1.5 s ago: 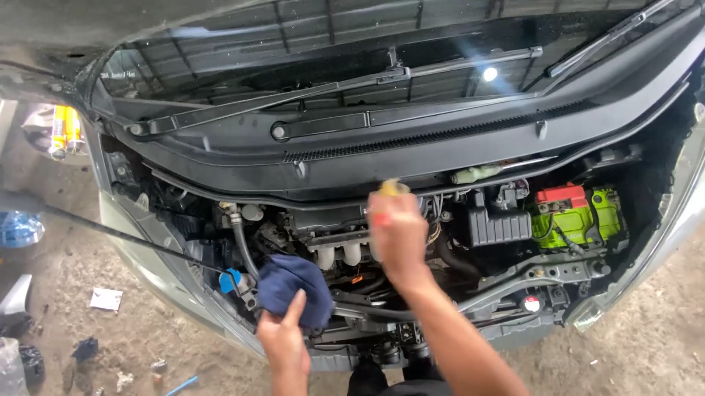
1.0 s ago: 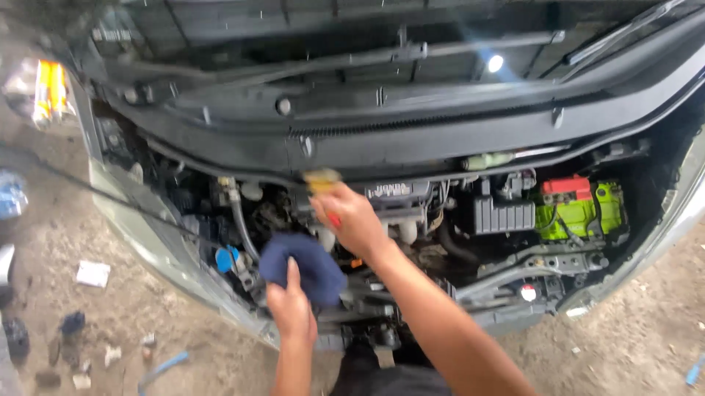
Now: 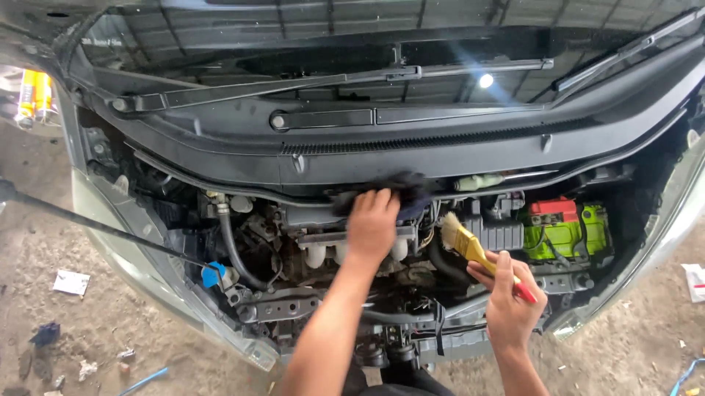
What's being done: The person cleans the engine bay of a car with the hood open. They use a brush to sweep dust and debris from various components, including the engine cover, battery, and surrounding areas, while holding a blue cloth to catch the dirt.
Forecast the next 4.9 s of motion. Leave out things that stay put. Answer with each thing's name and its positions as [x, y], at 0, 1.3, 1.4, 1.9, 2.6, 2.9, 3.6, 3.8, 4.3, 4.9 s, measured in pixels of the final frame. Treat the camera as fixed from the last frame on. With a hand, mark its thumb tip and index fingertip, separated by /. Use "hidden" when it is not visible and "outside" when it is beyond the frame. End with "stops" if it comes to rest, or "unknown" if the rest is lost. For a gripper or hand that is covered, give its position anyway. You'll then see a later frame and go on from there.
yellow paintbrush with red tip: [483, 256] [320, 202] [322, 200] [327, 203] [247, 205] [270, 200] [437, 229] [441, 226] [264, 201] [272, 202]
dark blue cloth: [391, 195] [315, 303] [315, 294] [288, 274] [282, 276] [272, 273] [302, 202] [368, 200] [343, 224] [286, 325]
left hand: [386, 207]/[394, 197] [312, 333]/[319, 329] [313, 323]/[315, 314] [287, 301]/[291, 306] [282, 298]/[279, 284] [273, 294]/[281, 296] [317, 213]/[313, 197] [369, 210]/[375, 196] [322, 248]/[324, 225] [280, 348]/[285, 336]
right hand: [500, 259]/[487, 254] [314, 220]/[309, 215] [321, 215]/[313, 205] [324, 212]/[321, 206] [245, 214]/[236, 207] [272, 203]/[261, 208] [449, 232]/[449, 229] [450, 222]/[449, 221] [257, 215]/[248, 207] [263, 216]/[261, 213]

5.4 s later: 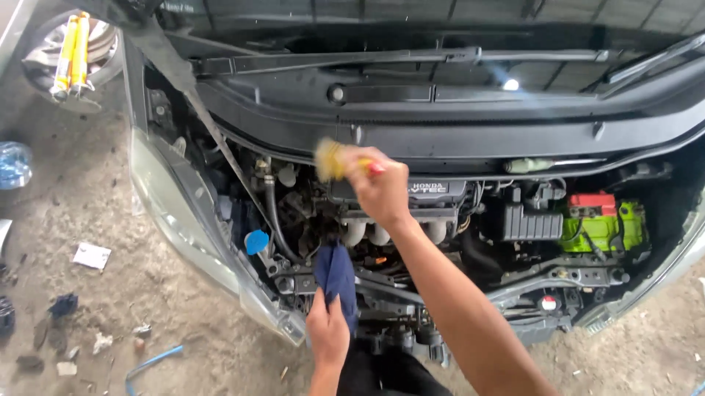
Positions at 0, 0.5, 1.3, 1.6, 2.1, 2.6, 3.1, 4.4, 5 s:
yellow paintbrush with red tip: [346, 163] [342, 179] [434, 188] [405, 137] [315, 176] [258, 154] [256, 149] [285, 158] [270, 176]
dark blue cloth: [335, 278] [331, 275] [340, 173] [343, 185] [329, 319] [273, 319] [173, 251] [227, 155] [206, 154]
left hand: [334, 296]/[335, 284] [330, 291]/[330, 278] [333, 183]/[343, 167] [347, 217]/[337, 196] [322, 336]/[330, 337] [264, 335]/[269, 336] [166, 273]/[181, 273] [223, 187]/[220, 162] [211, 184]/[206, 163]
right hand: [347, 161]/[343, 158] [338, 189]/[334, 191] [433, 185]/[432, 183] [397, 142]/[397, 135] [306, 186]/[309, 185] [245, 155]/[249, 159] [261, 155]/[246, 155] [283, 168]/[276, 159] [268, 175]/[267, 175]

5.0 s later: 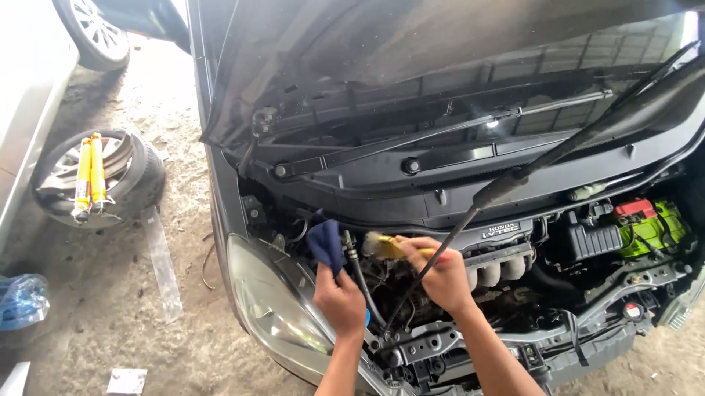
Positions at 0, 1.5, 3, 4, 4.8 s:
yellow paintbrush with red tip: [403, 249] [396, 224] [363, 217] [433, 222] [421, 169]
dark blue cloth: [326, 242] [307, 245] [301, 258] [338, 223] [318, 226]
left hand: [336, 269]/[327, 250] [289, 273]/[287, 253] [296, 284]/[297, 269] [330, 232]/[339, 221] [302, 241]/[315, 217]
right hand: [403, 248]/[397, 248] [393, 234]/[389, 234] [369, 218]/[361, 219] [440, 211]/[438, 215] [414, 165]/[417, 168]

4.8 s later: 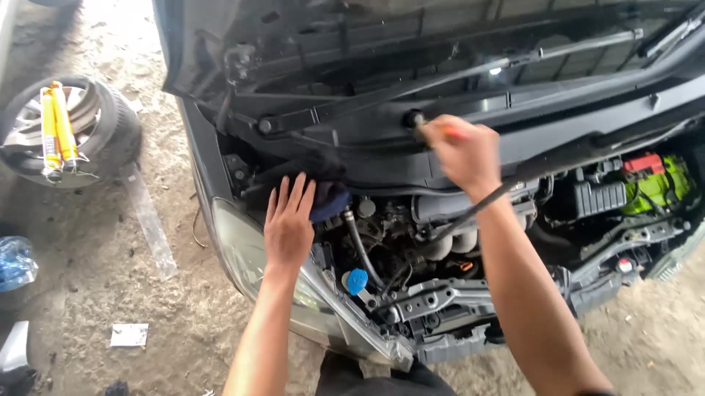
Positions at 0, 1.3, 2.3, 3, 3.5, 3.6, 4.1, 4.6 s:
yellow paintbrush with red tip: [434, 129] [350, 145] [305, 166] [282, 159] [265, 153] [261, 152] [423, 146] [450, 159]
dark blue cloth: [317, 192] [367, 210] [363, 217] [362, 216] [358, 215] [358, 216] [320, 175] [271, 154]
left hand: [300, 209]/[313, 182] [350, 231]/[352, 209] [348, 237]/[348, 211] [344, 242]/[344, 216] [342, 241]/[339, 215] [341, 242]/[339, 216] [330, 196]/[331, 186] [279, 193]/[255, 158]
right hand: [426, 124]/[430, 128] [339, 152]/[336, 150] [306, 168]/[303, 169] [272, 162]/[276, 162] [257, 158]/[265, 160] [253, 157]/[253, 157] [436, 128]/[433, 140] [473, 147]/[466, 155]

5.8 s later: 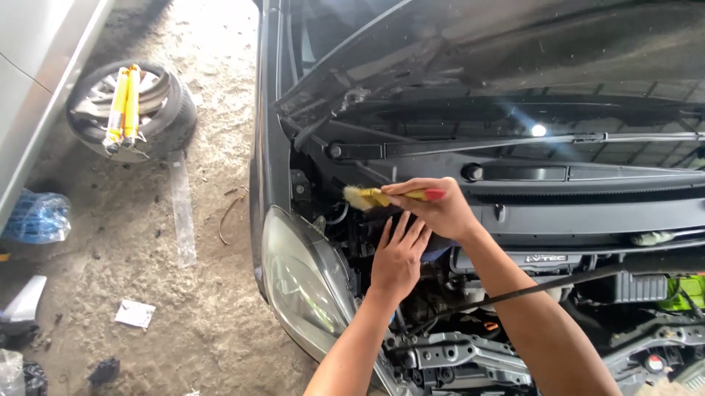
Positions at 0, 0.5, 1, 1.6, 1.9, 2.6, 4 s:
yellow paintbrush with red tip: [388, 197] [381, 209] [561, 302] [524, 370] outside [360, 230] [302, 202]
dark blue cloth: [413, 239] [421, 246] [414, 227] [403, 216] [384, 217] [318, 243] [270, 227]
left hand: [415, 247]/[431, 224] [418, 248]/[428, 226] [404, 244]/[415, 240] [388, 230]/[400, 227] [387, 237]/[387, 235] [314, 266]/[331, 242] [251, 251]/[281, 230]
right hand: [391, 201]/[386, 195] [388, 215]/[381, 210] [580, 310]/[572, 312] [545, 384]/[541, 378] outside [353, 242]/[351, 233] [296, 220]/[293, 204]

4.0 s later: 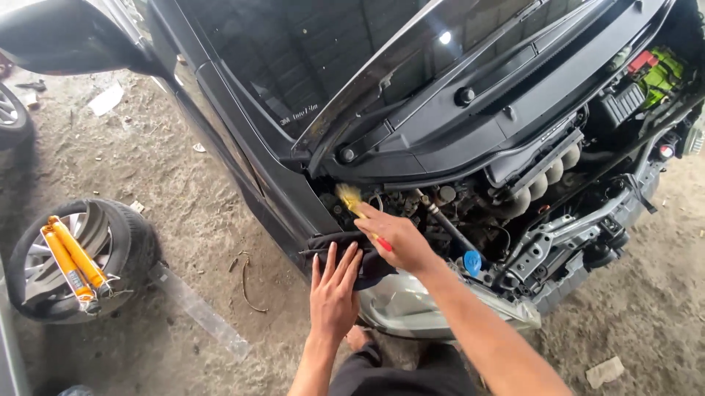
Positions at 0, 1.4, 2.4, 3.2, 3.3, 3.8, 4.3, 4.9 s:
yellow paintbrush with red tip: [361, 213] [397, 206] [491, 229] [442, 203] [394, 214] [452, 206] [494, 212] [479, 217]
dark blue cloth: [347, 255] [358, 243] [346, 194] [339, 216] [341, 212] [357, 206] [380, 202] [380, 202]
left hand: [346, 288]/[360, 251] [358, 273]/[360, 236] [361, 192]/[354, 195] [345, 222]/[360, 233] [354, 214]/[368, 220] [364, 197]/[372, 206] [369, 196]/[373, 189] [361, 196]/[371, 198]
right hand: [367, 233]/[356, 221] [414, 220]/[393, 215] [496, 243]/[492, 230] [432, 213]/[432, 199] [393, 229]/[391, 217] [449, 216]/[447, 208] [493, 225]/[491, 213] [483, 225]/[477, 218]

